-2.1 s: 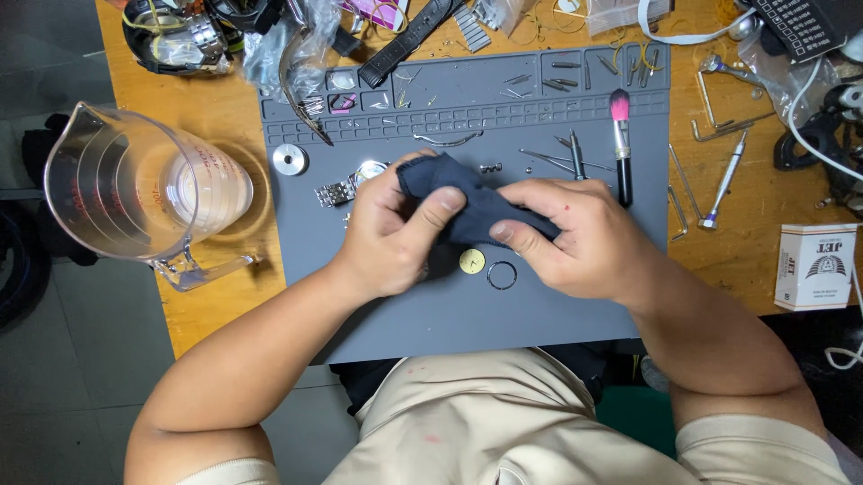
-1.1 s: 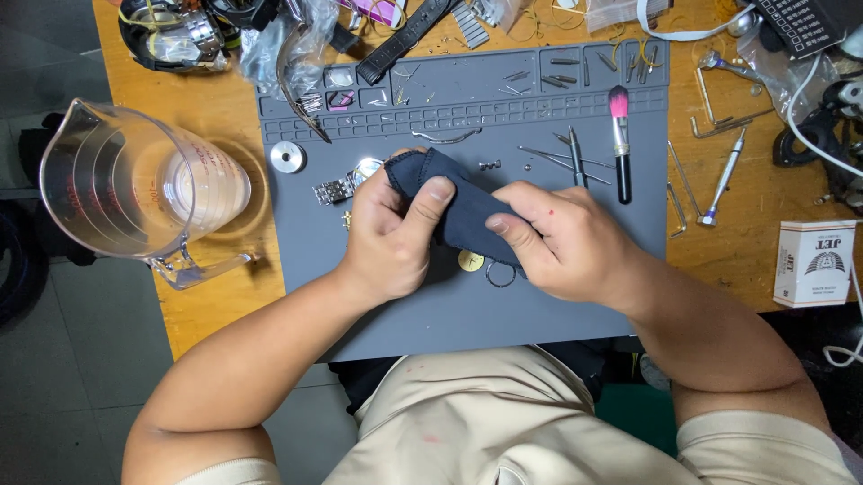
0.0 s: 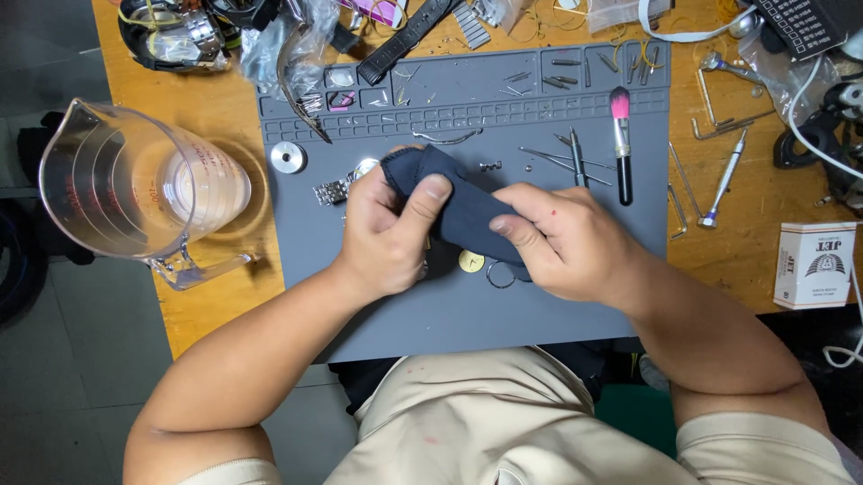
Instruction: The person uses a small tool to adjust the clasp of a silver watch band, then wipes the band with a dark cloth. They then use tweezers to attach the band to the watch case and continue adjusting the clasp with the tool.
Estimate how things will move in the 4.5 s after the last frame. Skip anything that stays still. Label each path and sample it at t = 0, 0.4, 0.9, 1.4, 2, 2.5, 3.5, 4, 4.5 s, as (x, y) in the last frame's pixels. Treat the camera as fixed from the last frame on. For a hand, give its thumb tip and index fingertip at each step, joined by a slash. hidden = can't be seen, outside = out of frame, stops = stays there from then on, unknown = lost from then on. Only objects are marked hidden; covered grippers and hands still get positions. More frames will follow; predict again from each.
dark cloth: (458, 205) (458, 182) (449, 183) (453, 185) (467, 186) (473, 184) (484, 175) hidden hidden
silver watch band half: hidden hidden hidden hidden hidden hidden (503, 212) (609, 157) (708, 106)
left hand: (436, 160)/(443, 189) (482, 208)/(465, 167) (479, 199)/(470, 185) (444, 149)/(446, 168) (436, 161)/(452, 187) (429, 155)/(458, 157) (477, 211)/(493, 208) unknown
right hand: (501, 207)/(492, 219) (515, 208)/(501, 217) (505, 209)/(500, 224) (507, 200)/(498, 213) (482, 222)/(487, 209) (518, 204)/(524, 190) (567, 252)/(574, 192) (856, 102)/(789, 91) (700, 129)/(676, 123)

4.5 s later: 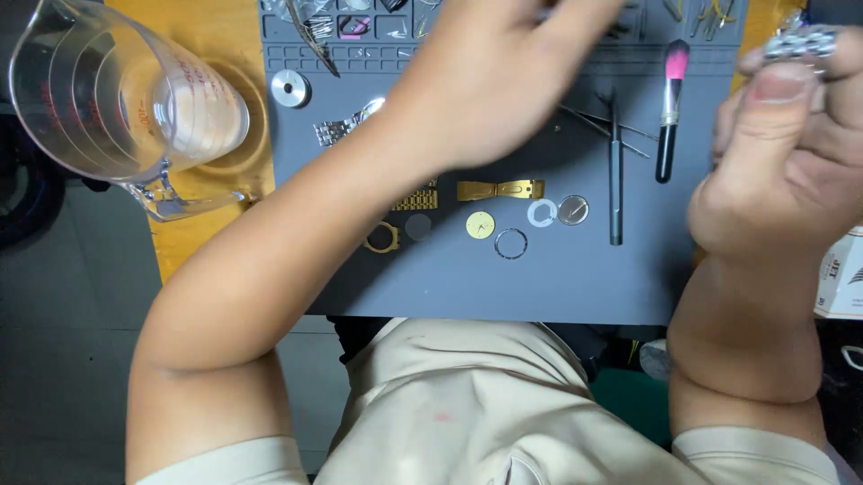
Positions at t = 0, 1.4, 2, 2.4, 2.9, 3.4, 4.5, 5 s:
silver watch band half: (801, 44) (533, 135) (596, 114) (587, 112) (568, 109) (555, 139) (553, 145) (520, 129)
silver watch case with attached band: (364, 116) (418, 70) (450, 146) (448, 135) (443, 108) (448, 112) stops
small silver end link: (509, 112) (509, 112) (510, 131) (505, 131) (498, 99) (504, 109) (508, 120) (504, 117)
right hand: (785, 74)/(750, 69) (530, 134)/(537, 120) (521, 138)/(578, 120) (526, 126)/(568, 118) (550, 103)/(534, 92) (519, 125)/(530, 109) (519, 122)/(525, 119) (518, 124)/(519, 118)

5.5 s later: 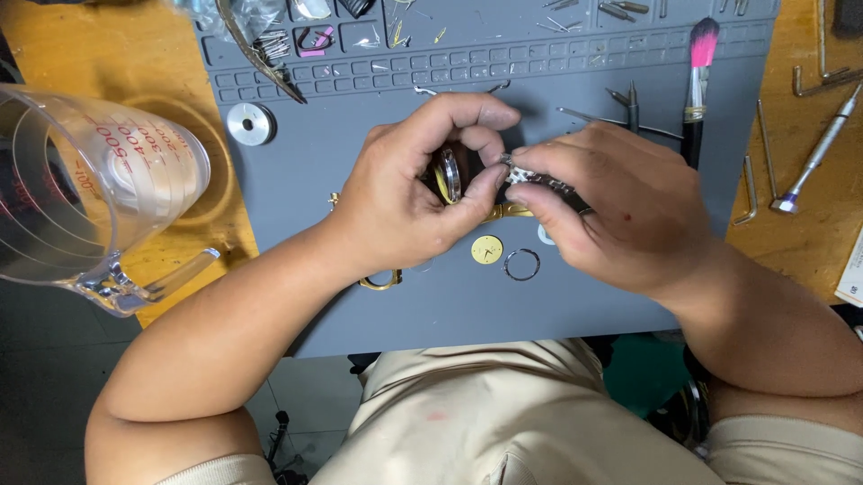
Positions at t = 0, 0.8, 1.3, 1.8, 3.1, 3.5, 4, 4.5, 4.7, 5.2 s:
silver watch band half: (539, 182) (523, 182) (533, 128) (534, 99) (527, 64) (526, 74) (522, 99) (521, 122) (517, 125) (514, 126)
silver watch case with attached band: (448, 174) (456, 183) (468, 196) (463, 168) (459, 140) (459, 149) (455, 155) stops
metal tweezers: (587, 117) (587, 117) (587, 117) (700, 38) outside outside (637, 76) (577, 214) (564, 219) (547, 226)
left hand: (499, 171)/(506, 122) (497, 185)/(510, 111) (493, 174)/(520, 124) (498, 153)/(509, 104) (490, 127)/(506, 90) (492, 136)/(508, 95) (486, 155)/(497, 75) (484, 169)/(501, 80) (484, 169)/(502, 82) (482, 168)/(501, 89)
right hand: (516, 174)/(520, 157) (504, 182)/(511, 165) (629, 111)/(654, 71) (696, 59)/(674, 48) outside outside (626, 63)/(617, 72) (558, 176)/(557, 181) (554, 181)/(547, 190) (548, 200)/(544, 206)

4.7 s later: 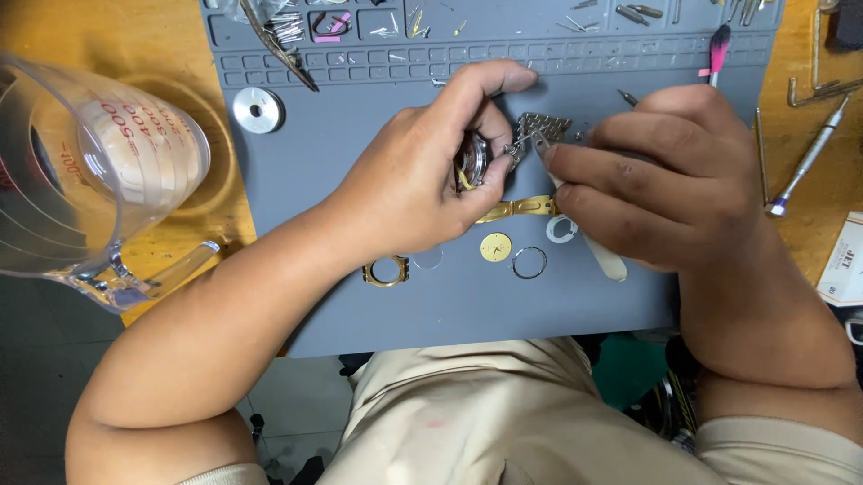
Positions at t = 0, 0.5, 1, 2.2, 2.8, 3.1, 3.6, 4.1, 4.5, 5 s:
silver watch band half: (537, 128) (534, 129) (529, 135) (527, 135) (514, 147) (515, 147) (562, 121) (570, 114) (566, 120) (578, 129)
silver watch case with attached band: (472, 159) (472, 160) (470, 167) (460, 148) (457, 144) (456, 142) (477, 133) (505, 141) (503, 132) (522, 137)
metal tweezers: (587, 222) (566, 230) (541, 234) (558, 165) (540, 178) (550, 180) (618, 155) (633, 149) (630, 161) (637, 186)
left hand: (500, 171)/(525, 84) (497, 169)/(524, 91) (490, 175)/(526, 93) (500, 157)/(518, 74) (504, 150)/(517, 75) (507, 151)/(516, 73) (460, 177)/(518, 89) (515, 156)/(536, 106) (522, 178)/(534, 77) (517, 152)/(550, 112)
right hand: (578, 184)/(567, 194) (570, 203)/(562, 209) (552, 218)/(538, 218) (500, 191)/(535, 98) (521, 156)/(514, 115) (510, 156)/(518, 122) (546, 137)/(570, 100) (553, 145)/(586, 95) (548, 150)/(588, 104) (565, 156)/(597, 124)

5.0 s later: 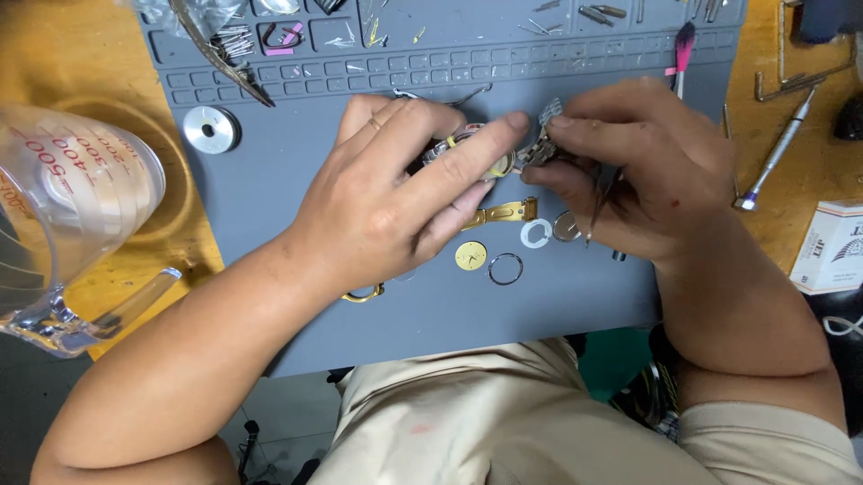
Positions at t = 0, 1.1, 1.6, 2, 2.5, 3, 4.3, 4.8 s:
silver watch band half: (542, 137) (550, 135) (549, 137) (547, 140) (532, 165) (532, 168) (550, 157) (554, 151)
silver watch case with attached band: (483, 151) (468, 145) (467, 142) (464, 142) (493, 163) (496, 169) (498, 140) (505, 128)
metal tweezers: (601, 199) (590, 216) (586, 217) (579, 221) (579, 212) (590, 196) (565, 188) (571, 189)
left hand: (479, 166)/(509, 124) (473, 154)/(520, 128) (474, 159)/(518, 122) (471, 154)/(514, 121) (472, 167)/(500, 109) (474, 172)/(504, 118) (507, 230)/(480, 247) (481, 156)/(499, 147)
right hand: (530, 166)/(560, 132) (531, 173)/(558, 147) (530, 177)/(556, 147) (527, 172)/(551, 145) (520, 180)/(542, 139) (514, 188)/(540, 148) (522, 163)/(550, 134) (529, 154)/(554, 131)

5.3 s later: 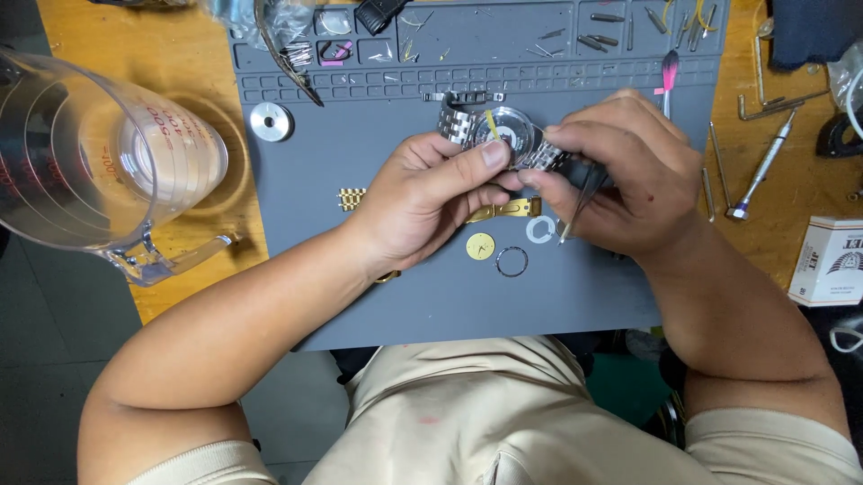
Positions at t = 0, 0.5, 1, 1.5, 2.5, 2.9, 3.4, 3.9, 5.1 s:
silver watch band half: (543, 156) (530, 164) (529, 141) (521, 139) (521, 124) (521, 117) (521, 120) (522, 121) (510, 111)
silver watch case with attached band: (507, 136) (489, 151) (488, 153) (476, 151) (464, 140) (459, 135) (463, 137) (464, 136) (459, 132)
metal tweezers: (584, 198) (574, 226) (576, 226) (570, 228) (643, 90) (593, 135) stops
pink-tipped brush: (669, 88) (669, 88) (669, 88) (669, 88) (669, 88) (669, 88) (669, 87) (718, 90) (699, 97)
dark pen-shaped spring bar tool: (619, 239) (619, 239) (619, 239) (619, 239) (619, 239) (619, 239) (619, 239) (619, 239) (631, 221)
left hand: (496, 155)/(512, 162) (502, 160)/(525, 163) (507, 167)/(488, 208) (507, 171)/(485, 200) (501, 160)/(489, 181) (497, 155)/(486, 173) (497, 156)/(486, 175) (498, 154)/(484, 180) (494, 147)/(484, 163)
right hand: (528, 172)/(554, 133) (516, 192)/(539, 150) (521, 186)/(537, 147) (511, 192)/(521, 151) (616, 104)/(639, 67) (616, 126)/(630, 101) (643, 140)/(671, 148) (639, 152)/(672, 164) (541, 162)/(555, 149)

